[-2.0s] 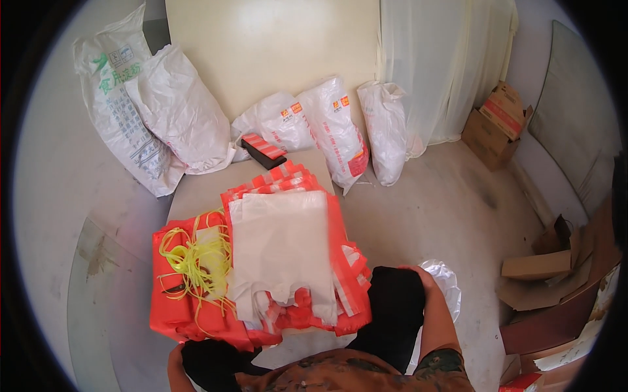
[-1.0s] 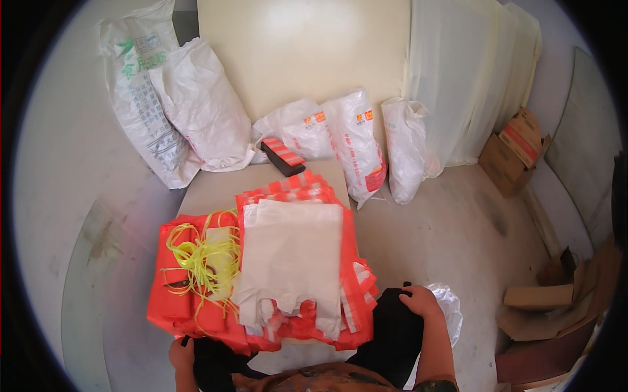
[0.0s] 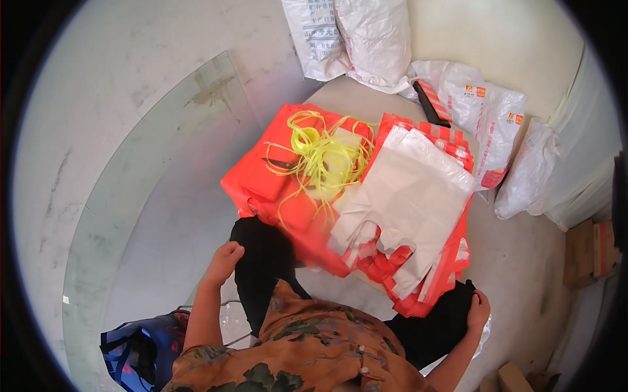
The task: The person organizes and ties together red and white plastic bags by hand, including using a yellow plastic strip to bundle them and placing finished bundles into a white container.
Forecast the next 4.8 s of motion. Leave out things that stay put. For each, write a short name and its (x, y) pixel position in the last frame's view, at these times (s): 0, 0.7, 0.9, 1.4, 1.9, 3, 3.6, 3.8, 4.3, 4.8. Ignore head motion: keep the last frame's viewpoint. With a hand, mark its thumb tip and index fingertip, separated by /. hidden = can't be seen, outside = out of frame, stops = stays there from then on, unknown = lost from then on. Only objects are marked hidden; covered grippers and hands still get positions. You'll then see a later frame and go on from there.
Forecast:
left hand: (241, 248)/(236, 258) (260, 263)/(250, 259) (259, 274)/(251, 272) (248, 229)/(244, 219) (266, 235)/(263, 232) (234, 208)/(231, 208) (235, 203)/(232, 204) (236, 200)/(233, 201) (236, 199)/(233, 199) (241, 198)/(236, 197)

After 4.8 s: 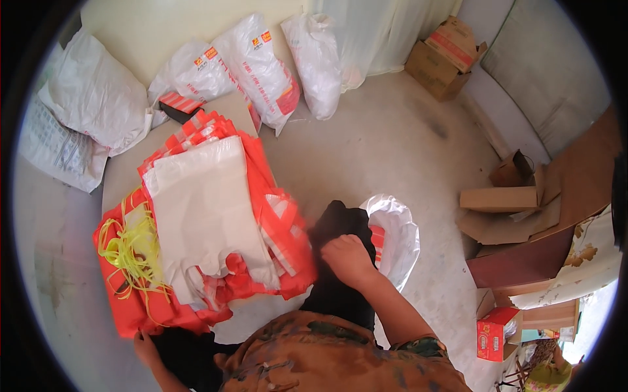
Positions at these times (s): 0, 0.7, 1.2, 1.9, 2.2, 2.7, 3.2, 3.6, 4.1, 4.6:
left hand: (141, 331)/(140, 334) (143, 328)/(141, 330) (145, 329)/(143, 330) (144, 327)/(144, 328) (154, 312)/(145, 304) (187, 275)/(172, 260) (190, 287)/(176, 272) (186, 285)/(177, 275) (175, 276)/(171, 265) (178, 275)/(163, 260)
right hand: (328, 260)/(325, 255) (316, 259)/(311, 251) (298, 253)/(294, 244) (223, 252)/(216, 247) (224, 244)/(220, 238) (198, 253)/(184, 239) (190, 260)/(172, 245) (189, 258)/(177, 254) (190, 244)/(183, 234) (195, 242)/(190, 229)

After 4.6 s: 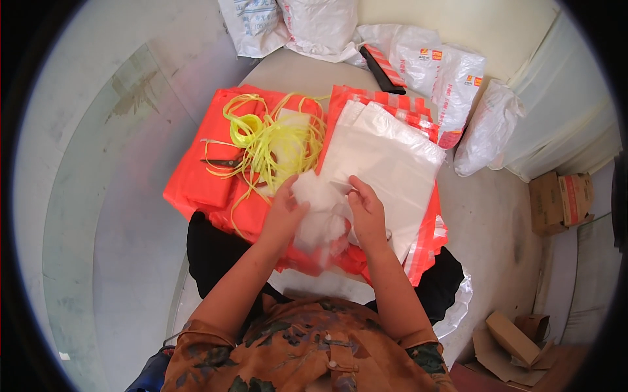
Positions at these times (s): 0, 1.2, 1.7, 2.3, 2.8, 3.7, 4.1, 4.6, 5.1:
left hand: (308, 205)/(298, 179) (319, 223)/(314, 202) (298, 251)/(297, 237) (313, 243)/(315, 215) (308, 225)/(309, 210) (304, 215)/(301, 193) (302, 217)/(301, 198) (306, 194)/(311, 183) (318, 206)/(322, 187)
right hand: (349, 194)/(350, 179) (354, 196)/(353, 179) (350, 215)/(341, 206) (342, 216)/(342, 198) (341, 213)/(340, 198) (351, 212)/(343, 199) (329, 224)/(330, 202) (343, 202)/(343, 191) (358, 193)/(354, 189)

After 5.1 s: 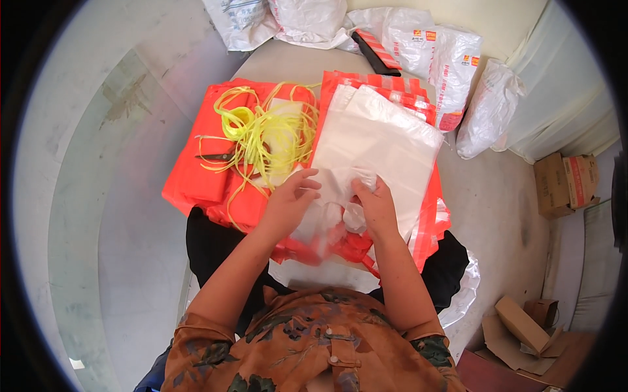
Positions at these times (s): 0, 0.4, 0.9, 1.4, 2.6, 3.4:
left hand: (313, 194)/(317, 175) (334, 203)/(343, 191) (307, 181)/(310, 165) (335, 187)/(352, 162) (339, 219)/(354, 206) (350, 194)/(355, 189)
right hand: (354, 179)/(350, 175) (350, 192)/(360, 167) (374, 177)/(373, 158) (370, 187)/(364, 169) (372, 212)/(368, 199) (417, 223)/(418, 207)

